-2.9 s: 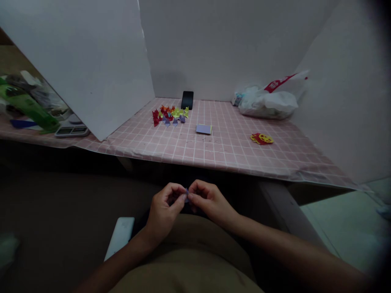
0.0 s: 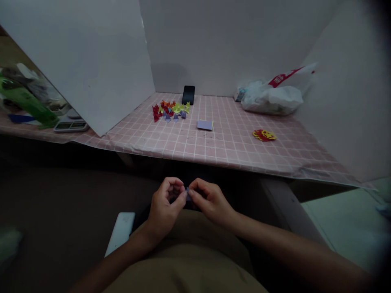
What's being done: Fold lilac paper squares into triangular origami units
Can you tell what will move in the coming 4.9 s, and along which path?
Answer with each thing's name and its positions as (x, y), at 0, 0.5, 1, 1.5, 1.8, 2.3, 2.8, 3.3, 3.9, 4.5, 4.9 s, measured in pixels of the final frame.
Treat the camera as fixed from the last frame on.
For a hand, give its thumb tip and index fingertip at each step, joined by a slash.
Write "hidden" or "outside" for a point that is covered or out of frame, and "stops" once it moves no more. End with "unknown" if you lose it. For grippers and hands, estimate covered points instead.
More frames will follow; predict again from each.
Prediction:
folded lilac origami unit: (187, 194) (186, 193) (186, 194) (184, 194) (187, 189) (187, 188) (187, 187) (189, 185) (188, 190) stops
left hand: (186, 191)/(183, 187) (186, 190)/(186, 192) (186, 189)/(184, 195) (184, 187)/(184, 194) (187, 188)/(186, 195) (190, 196)/(190, 204) (184, 189)/(184, 198) (181, 187)/(184, 188) (183, 187)/(187, 189) (187, 192)/(187, 192) (183, 190)/(184, 193)
right hand: (189, 192)/(190, 198) (186, 192)/(187, 194) (186, 193)/(189, 196) (186, 194)/(190, 201) (189, 190)/(192, 198) (188, 191)/(193, 197) (188, 190)/(190, 193) (190, 187)/(191, 190) (195, 189)/(186, 193) stops

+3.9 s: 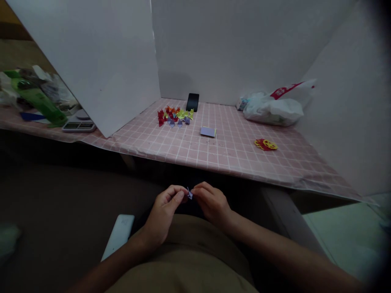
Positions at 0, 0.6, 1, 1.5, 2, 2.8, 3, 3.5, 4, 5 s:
folded lilac origami unit: (190, 195) (189, 195) (187, 194) (186, 192) (190, 198) (187, 193) (187, 192) (188, 191) (192, 187) (191, 189)
left hand: (186, 192)/(189, 193) (190, 196)/(189, 196) (186, 194)/(186, 197) (183, 195)/(186, 199) (187, 200)/(187, 205) (185, 196)/(185, 199) (186, 196)/(185, 199) (187, 196)/(186, 200) (192, 191)/(188, 194) (192, 194)/(186, 186)
right hand: (197, 194)/(188, 198) (195, 196)/(189, 199) (192, 199)/(188, 196) (191, 199)/(188, 199) (197, 189)/(196, 195) (191, 195)/(189, 197) (191, 194)/(189, 197) (193, 196)/(188, 198) (197, 193)/(193, 196) (197, 194)/(191, 195)

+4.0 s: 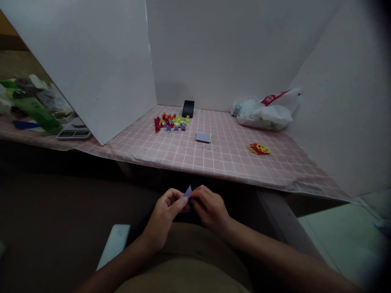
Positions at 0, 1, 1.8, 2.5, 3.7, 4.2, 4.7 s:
folded lilac origami unit: (188, 193) (187, 195) (187, 195) (187, 198) (184, 202) (185, 200) (191, 201)
left hand: (188, 198)/(184, 201) (188, 200)/(183, 193) (186, 198)/(180, 191) (189, 207)/(180, 193) (188, 201)/(183, 200) (187, 203)/(186, 202) (189, 203)/(190, 204)
right hand: (193, 199)/(189, 203) (194, 200)/(187, 201) (195, 199)/(188, 201) (196, 200)/(188, 202) (186, 202)/(186, 198) (187, 204)/(189, 202) (192, 191)/(192, 185)

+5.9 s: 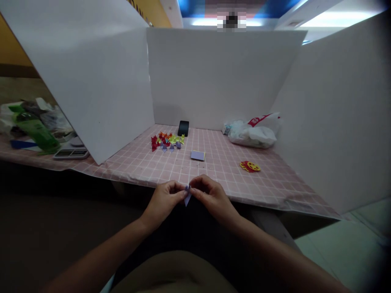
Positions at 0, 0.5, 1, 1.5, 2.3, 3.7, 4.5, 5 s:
folded lilac origami unit: (188, 195) (188, 176) (170, 151) (151, 143) (150, 144) (151, 141) stops
left hand: (191, 193)/(188, 194) (190, 175)/(188, 175) (168, 152)/(169, 152) (150, 142)/(151, 142) (147, 145)/(149, 145) (150, 147)/(151, 148) (149, 144)/(147, 147) (162, 133)/(160, 135)
right hand: (190, 189)/(191, 188) (197, 167)/(196, 170) (203, 148)/(203, 152) (205, 148)/(204, 151) (206, 147)/(207, 150) (212, 147)/(212, 150) (211, 148)/(212, 151) (200, 164)/(200, 148)

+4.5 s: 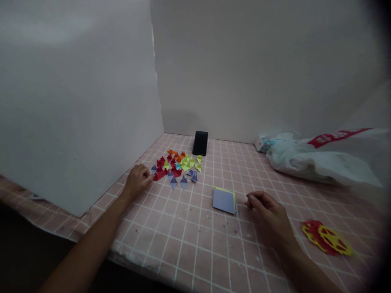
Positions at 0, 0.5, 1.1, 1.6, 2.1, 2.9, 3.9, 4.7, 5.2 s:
left hand: (150, 174)/(147, 179) (167, 168)/(164, 171) (216, 206)/(222, 184) (217, 203)/(220, 187) (217, 202)/(218, 193) (217, 202)/(219, 193) (217, 201)/(220, 193) (217, 200)/(218, 199) (216, 200)/(218, 198)
right hand: (247, 195)/(247, 198) (225, 213)/(225, 185) (228, 208)/(228, 183) (230, 208)/(228, 184) (230, 206)/(227, 186) stops

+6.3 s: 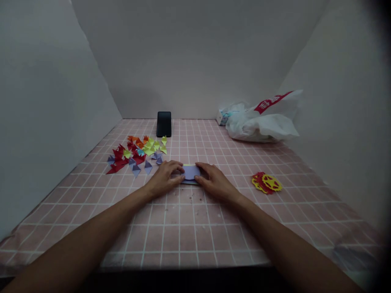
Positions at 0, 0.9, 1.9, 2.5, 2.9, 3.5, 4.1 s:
left hand: (183, 177)/(184, 174) (182, 170)/(183, 173) (182, 170)/(184, 165) (180, 168)/(176, 173) (184, 174)/(180, 175) (179, 174)/(182, 172) (179, 174)/(182, 175)
right hand: (196, 177)/(193, 164) (198, 173)/(193, 170) (198, 170)/(198, 164) (197, 170)/(195, 168) (196, 174)/(202, 177) (199, 177)/(195, 174) (200, 178)/(199, 176)

